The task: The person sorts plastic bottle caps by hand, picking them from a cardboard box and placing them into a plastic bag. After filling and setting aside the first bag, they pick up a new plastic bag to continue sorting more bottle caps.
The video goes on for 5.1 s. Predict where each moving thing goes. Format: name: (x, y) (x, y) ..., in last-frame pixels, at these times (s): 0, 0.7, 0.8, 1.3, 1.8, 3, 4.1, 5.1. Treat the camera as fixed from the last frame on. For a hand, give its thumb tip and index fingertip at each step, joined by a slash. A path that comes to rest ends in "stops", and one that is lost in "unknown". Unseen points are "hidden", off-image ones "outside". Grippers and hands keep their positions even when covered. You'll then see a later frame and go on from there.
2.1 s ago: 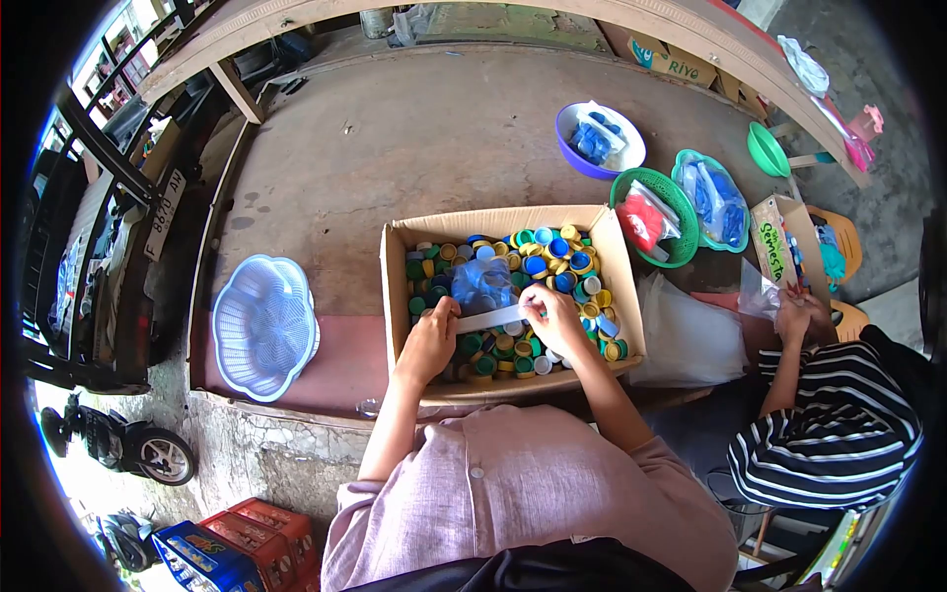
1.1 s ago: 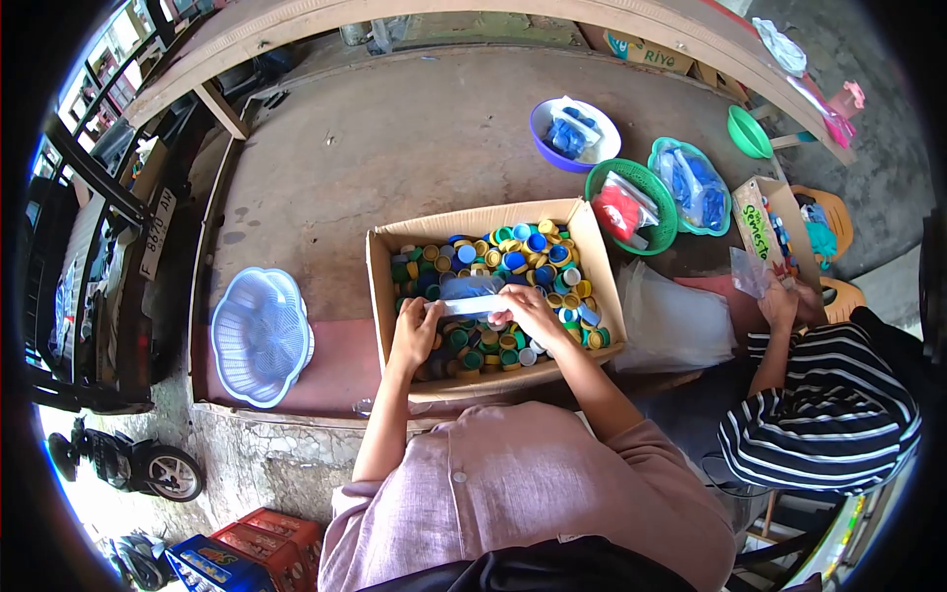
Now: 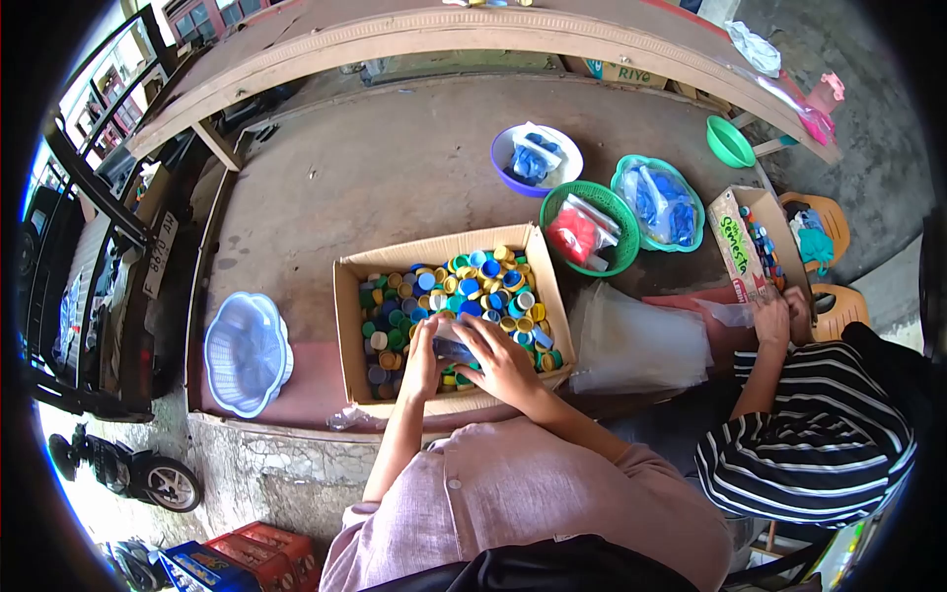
clear bag filled with blue caps: (454, 343) (543, 136) (526, 140) (554, 137) (539, 156) (555, 178) stops
clear plastic bag: hidden hidden hidden hidden hidden (604, 342) (525, 405) (460, 440)
left hand: (427, 316)/(445, 312) (363, 325)/(336, 314) (363, 323)/(336, 314) (363, 321)/(336, 315) (362, 322)/(335, 316) (410, 354)/(396, 336) (462, 435)/(469, 406) (488, 448)/(473, 430)
right hand: (461, 365)/(459, 323) (549, 154)/(562, 136) (528, 160)/(536, 138) (565, 153)/(564, 136) (557, 169)/(537, 155) (609, 339)/(616, 333) (625, 389)/(622, 374) (477, 452)/(484, 437)

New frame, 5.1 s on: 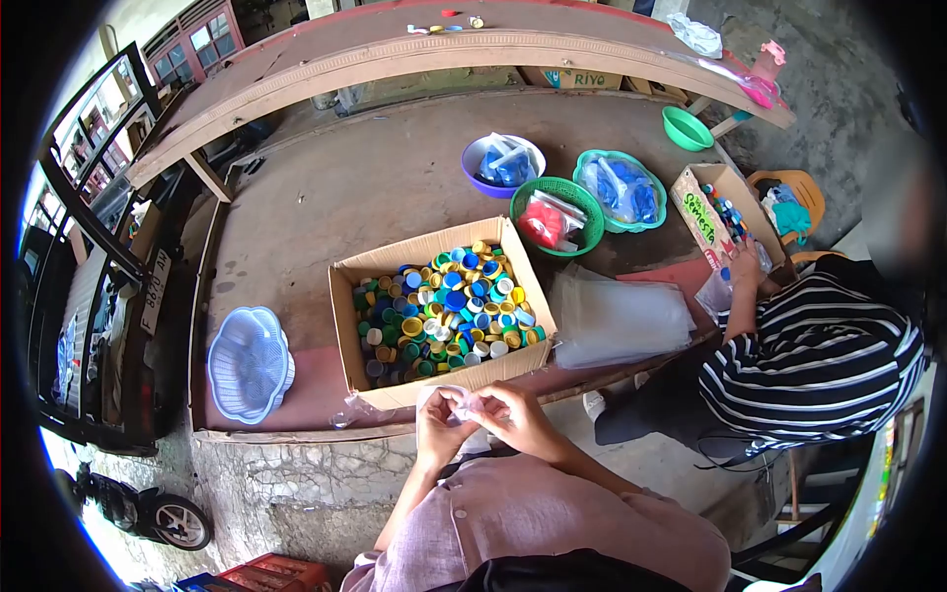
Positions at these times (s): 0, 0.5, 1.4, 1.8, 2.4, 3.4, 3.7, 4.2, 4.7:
clear plastic bag: (456, 404) (477, 416) (487, 405) (482, 416) (501, 437) (487, 425) (487, 429) (451, 358) (466, 365)
left hand: (483, 412)/(467, 396) (468, 407)/(474, 411) (453, 405)/(470, 396) (442, 402)/(465, 395) (462, 411)/(497, 412) (481, 435)/(476, 403) (468, 428)/(468, 409) (426, 413)/(410, 413) (450, 415)/(433, 398)
right hand: (472, 410)/(477, 396) (493, 408)/(493, 392) (511, 382)/(500, 370) (505, 386)/(485, 375) (504, 379)/(477, 373) (503, 388)/(490, 404) (497, 393)/(480, 413) (482, 427)/(501, 379) (490, 408)/(482, 384)

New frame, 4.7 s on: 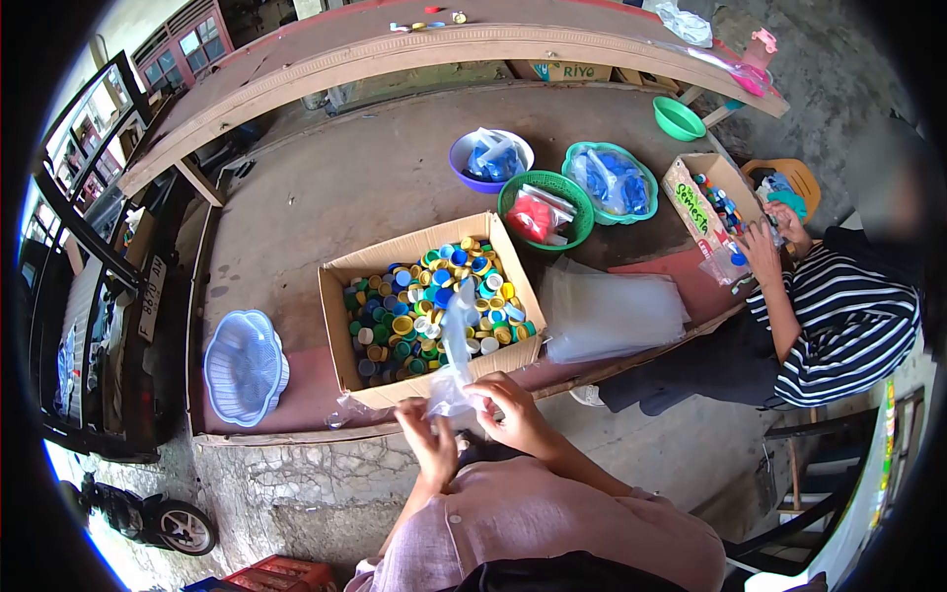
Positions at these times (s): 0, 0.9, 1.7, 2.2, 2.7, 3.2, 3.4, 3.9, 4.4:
clear plastic bag: (454, 363) (410, 348) (398, 308) (407, 294) (422, 310) (408, 325) (397, 321) (347, 329) (346, 328)
left hand: (440, 413)/(422, 396) (411, 379)/(392, 358) (412, 337)/(400, 307) (405, 328)/(383, 313) (450, 368)/(419, 321) (423, 363)/(409, 322) (417, 348)/(388, 313) (363, 334)/(315, 324) (358, 331)/(315, 323)
right hand: (479, 405)/(469, 381) (432, 366)/(419, 348) (434, 322)/(415, 310) (429, 333)/(422, 310) (430, 342)/(426, 313) (408, 384)/(409, 362) (413, 363)/(404, 345) (465, 268)/(460, 255) (452, 277)/(452, 266)

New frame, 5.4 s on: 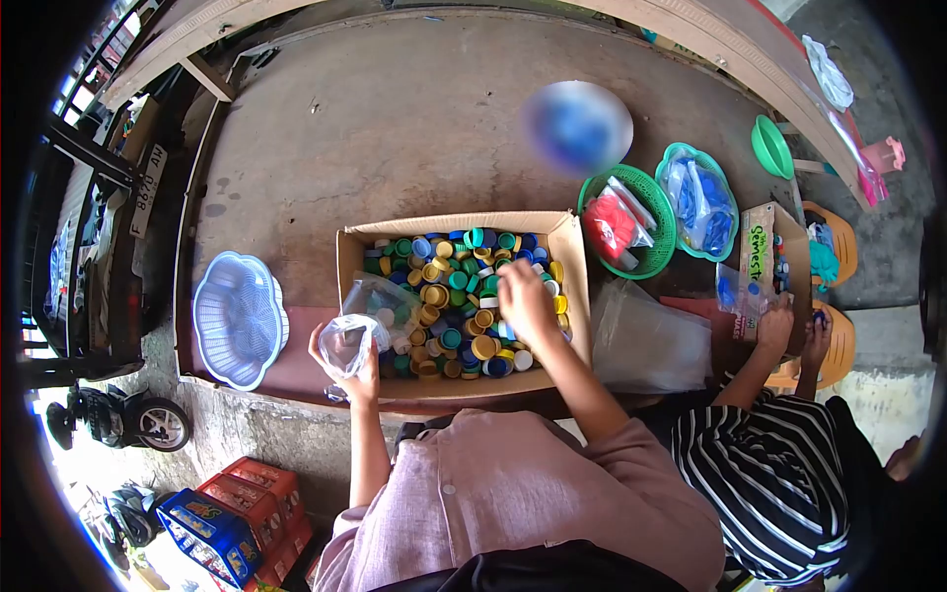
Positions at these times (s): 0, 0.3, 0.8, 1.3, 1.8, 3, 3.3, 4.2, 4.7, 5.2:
clear plastic bag: (364, 327) (364, 327) (399, 330) (453, 340) (458, 357) (424, 351) stops
pair of blue bottle caps: hidden hidden (531, 281) (478, 344) (458, 357) (419, 352) (411, 351) (413, 354) hidden hidden
blue bottle cap: hidden hidden hidden hidden hidden hidden hidden (506, 329) (422, 364) hidden
left hand: (373, 333)/(321, 320) (373, 334)/(322, 320) (425, 341)/(375, 306) (477, 353)/(447, 305) (475, 365)/(443, 329) unknown
right hand: (501, 280)/(502, 271) (527, 248)/(531, 240) (533, 288)/(515, 262) (488, 344)/(465, 329) (479, 354)/(476, 339) (483, 261)/(497, 257) (484, 265)/(496, 251) (496, 346)/(503, 308) (432, 381)/(425, 350) (534, 257)/(540, 243)

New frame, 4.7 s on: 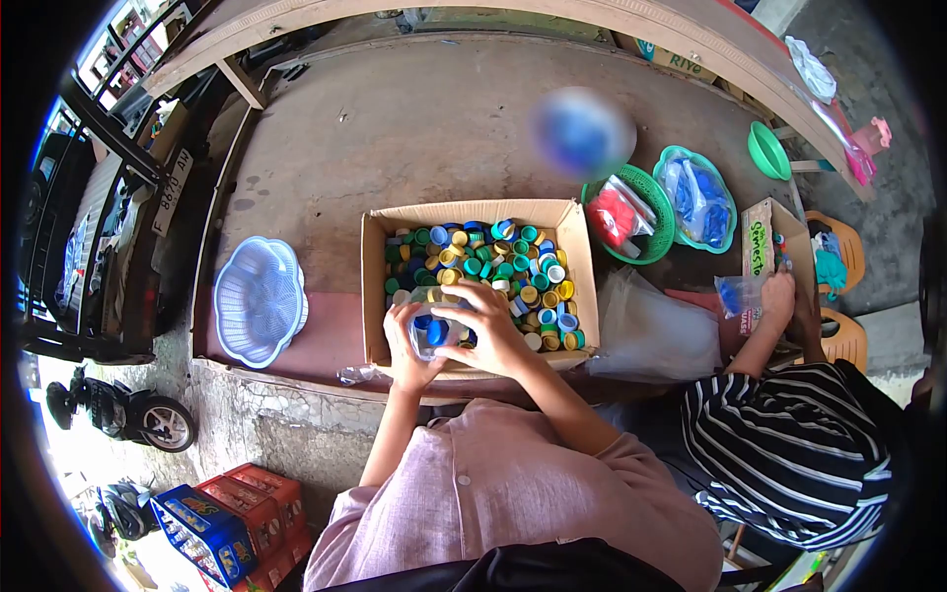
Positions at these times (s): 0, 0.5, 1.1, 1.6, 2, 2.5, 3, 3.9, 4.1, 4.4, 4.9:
light blue bottle cap: hidden hidden hidden hidden (534, 247) (535, 272) hidden hidden hidden hidden hidden
blue bottle cap: hidden hidden hidden hidden hidden hidden (519, 243) (528, 249) (517, 253) (477, 272) hidden
right hand: (445, 344)/(440, 309) (542, 244)/(548, 231) (541, 243)/(539, 239) (527, 250)/(536, 229) (527, 251)/(531, 234) (530, 271)/(532, 251) (509, 244)/(518, 228) (511, 250)/(526, 231) (501, 259)/(516, 235) (472, 282)/(476, 249) (452, 315)/(454, 281)

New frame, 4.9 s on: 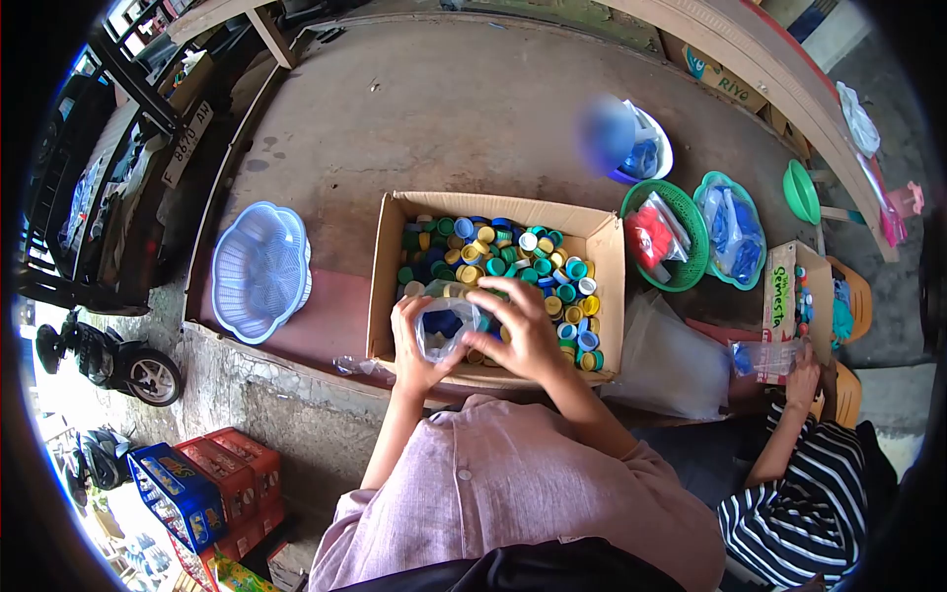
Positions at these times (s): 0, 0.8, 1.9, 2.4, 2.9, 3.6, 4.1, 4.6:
clear plastic bag: (444, 323) (450, 322) hidden (452, 327) (414, 291) (441, 329) stops
right hand: (473, 323)/(480, 286) (531, 270)/(545, 247) (507, 286)/(530, 256) (454, 351)/(455, 326) (540, 237)/(535, 228) (522, 246)/(518, 229) (522, 246)/(527, 237) (451, 344)/(446, 326)

